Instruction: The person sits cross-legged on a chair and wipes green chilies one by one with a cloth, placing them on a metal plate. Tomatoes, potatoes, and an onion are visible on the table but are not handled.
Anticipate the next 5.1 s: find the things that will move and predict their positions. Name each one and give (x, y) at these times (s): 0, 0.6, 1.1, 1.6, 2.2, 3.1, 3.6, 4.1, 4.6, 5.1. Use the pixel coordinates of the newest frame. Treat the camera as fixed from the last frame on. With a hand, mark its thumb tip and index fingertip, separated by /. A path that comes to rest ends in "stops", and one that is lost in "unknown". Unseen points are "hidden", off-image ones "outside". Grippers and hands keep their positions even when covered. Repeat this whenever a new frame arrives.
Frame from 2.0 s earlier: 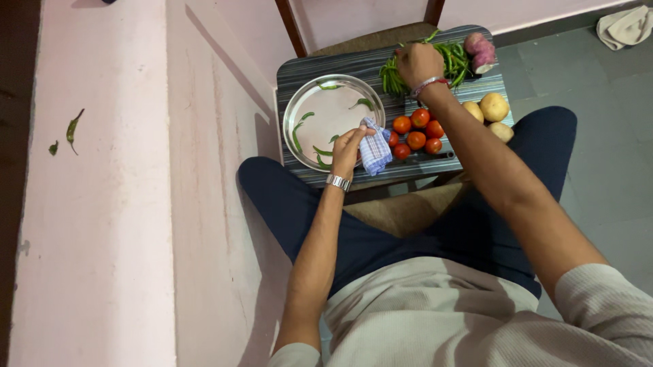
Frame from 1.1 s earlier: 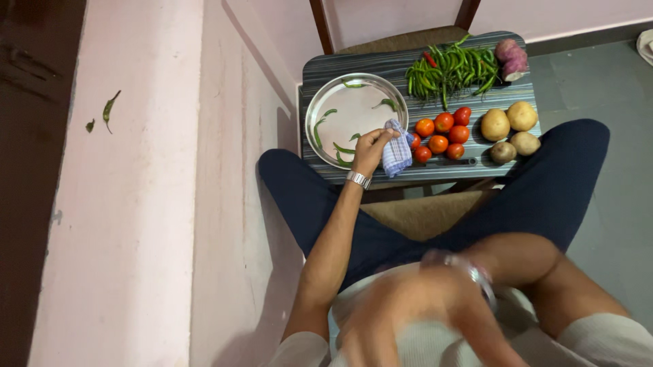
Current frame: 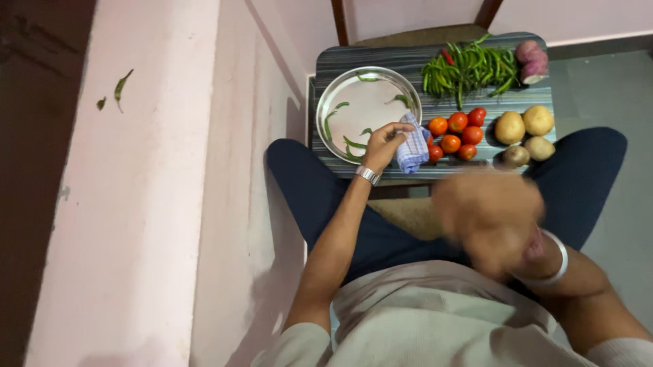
blue and white checked cloth: (412, 145) (422, 129) (420, 134) (416, 139) (429, 120) (422, 126) (429, 117) (421, 126) (405, 138) (419, 123)
long curved green chili: (328, 126) (328, 126) (355, 132) (382, 137) (415, 135) (405, 131) (417, 136) (411, 138) (409, 134) (407, 131)
left hand: (407, 135)/(412, 129) (375, 128)/(369, 117) (341, 134)/(337, 132) (389, 132)/(388, 128) (413, 148)/(418, 136) (405, 141)/(408, 124) (409, 147)/(416, 131) (408, 142)/(416, 135) (397, 138)/(401, 141) (397, 135)/(406, 126)
right hand: (470, 232)/(472, 234) (422, 136)/(416, 129) (421, 138)/(416, 134) (412, 136)/(411, 129) (429, 127)/(431, 111) (424, 134)/(424, 116) (430, 126)/(432, 110) (423, 131)/(425, 116) (408, 144)/(406, 128) (421, 131)/(422, 117)

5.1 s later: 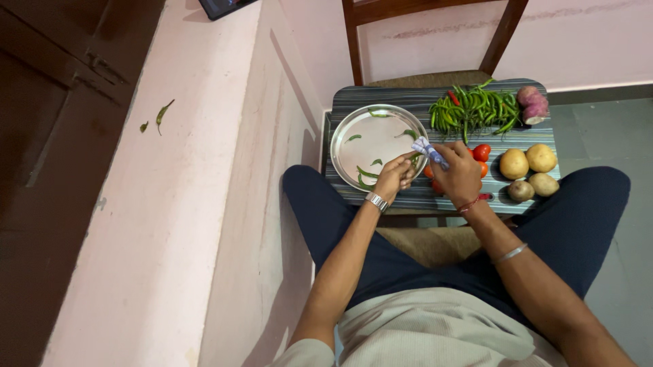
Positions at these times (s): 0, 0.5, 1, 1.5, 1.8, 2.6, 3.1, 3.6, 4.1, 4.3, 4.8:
blue and white checked cloth: (428, 152) (421, 154) (411, 165) (431, 152) (419, 158) (434, 150) (430, 151) (421, 156) (413, 162) (432, 150) (423, 155)
left hand: (408, 163)/(416, 154) (410, 165)/(419, 162) (406, 164)/(409, 170) (414, 169)/(422, 164) (414, 170)/(422, 168) (415, 172)/(424, 163) (416, 172)/(424, 165) (414, 170)/(421, 167) (413, 170)/(417, 172) (415, 169)/(422, 165) (414, 170)/(421, 167)
right hand: (430, 159)/(432, 146) (426, 161)/(426, 147) (419, 170)/(416, 157) (432, 160)/(433, 145) (425, 165)/(423, 152) (437, 157)/(437, 144) (434, 158)/(435, 145) (427, 161)/(425, 148) (421, 168)/(418, 156) (435, 155)/(436, 143) (428, 162)/(426, 149)

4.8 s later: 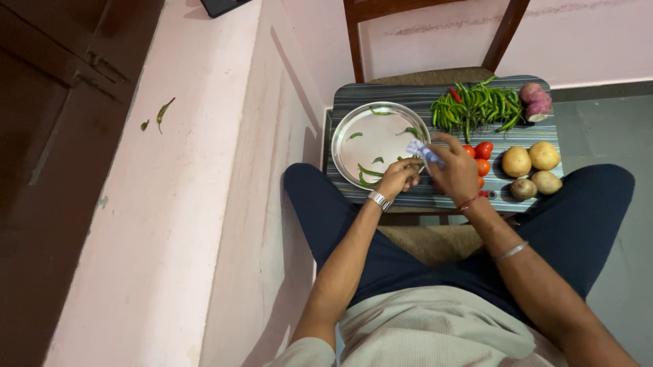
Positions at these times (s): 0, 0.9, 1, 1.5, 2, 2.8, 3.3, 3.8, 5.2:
blue and white checked cloth: (423, 153) (428, 153) (415, 161) (425, 155) (427, 154) (446, 147) (420, 168) (424, 179) (416, 172)
right hand: (428, 160)/(427, 147) (432, 161)/(431, 147) (424, 167)/(421, 153) (429, 162)/(428, 149) (430, 161)/(430, 146) (443, 147)/(451, 135) (421, 161)/(423, 142) (433, 154)/(434, 149) (513, 76)/(514, 78)

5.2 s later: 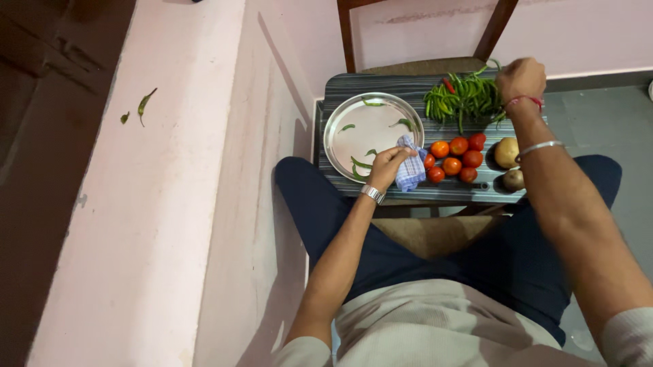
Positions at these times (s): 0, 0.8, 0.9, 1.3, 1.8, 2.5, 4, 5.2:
blue and white checked cloth: (410, 166) (413, 164) (414, 163) (417, 155) (442, 138) (430, 144) (415, 148) (430, 134)
short green chili: (348, 126) (348, 126) (348, 126) (348, 126) (348, 126) (392, 140) hidden (414, 145)
left hand: (408, 151)/(415, 155) (410, 159)/(417, 153) (410, 158)/(415, 151) (401, 146)/(397, 142) (349, 130)/(341, 113) (392, 143)/(395, 137) (410, 147)/(413, 155) (410, 144)/(416, 150)
right hand: (507, 67)/(508, 70) (485, 82)/(487, 84) (465, 99)/(467, 100) (416, 156)/(420, 148) (439, 141)/(440, 136) (430, 146)/(433, 141) (421, 154)/(422, 141) (433, 142)/(436, 131)

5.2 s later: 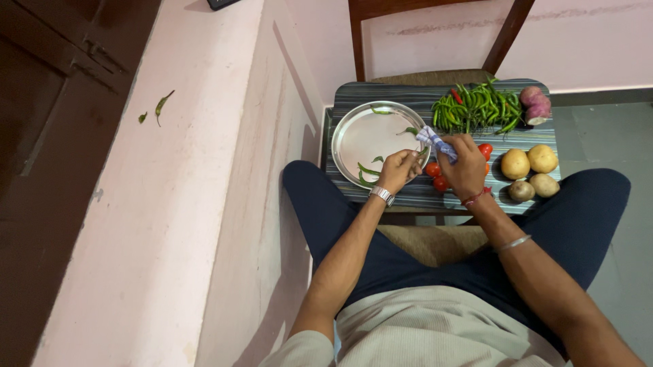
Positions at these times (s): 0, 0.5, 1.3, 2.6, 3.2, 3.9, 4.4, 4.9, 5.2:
blue and white checked cloth: (436, 144) (431, 146) (436, 143) (436, 144) (438, 144) (428, 163) (424, 177) (417, 175) (418, 175)
short green chili: (420, 154) (421, 154) (422, 152) (422, 152) (423, 152) (422, 149) (431, 151) (519, 87) hidden
right hand: (439, 151)/(442, 140) (435, 154)/(438, 143) (438, 150)/(442, 142) (437, 151)/(442, 142) (439, 149)/(444, 141) (427, 157)/(434, 137) (431, 155)/(430, 146) (516, 93)/(521, 91) (513, 95)/(515, 94)

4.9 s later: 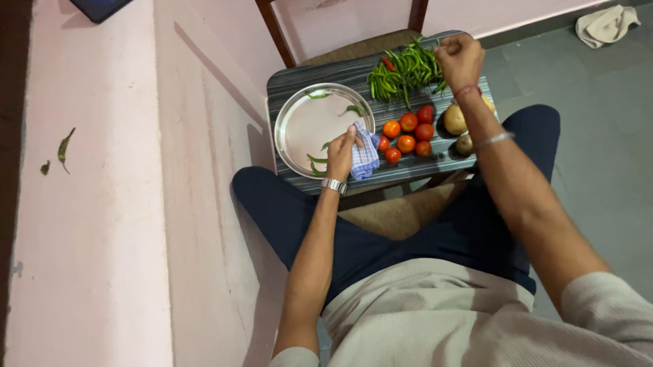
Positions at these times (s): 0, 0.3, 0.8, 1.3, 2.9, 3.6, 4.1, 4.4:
blue and white checked cloth: (364, 153) (365, 153) (366, 150) (378, 143) (381, 143) (382, 141) (386, 138) (388, 140)
left hand: (353, 128)/(361, 147) (354, 129)/(362, 148) (355, 128)/(362, 145) (345, 141)/(340, 134) outside (362, 194)/(351, 195) (338, 156)/(333, 154) (332, 142)/(330, 142)
right hand: (438, 49)/(442, 46) (437, 52)/(438, 51) (442, 45)/(444, 49) (380, 141)/(376, 136) (383, 141)/(377, 134) (384, 138)/(379, 132) (388, 136)/(384, 132) (387, 137)/(385, 136)

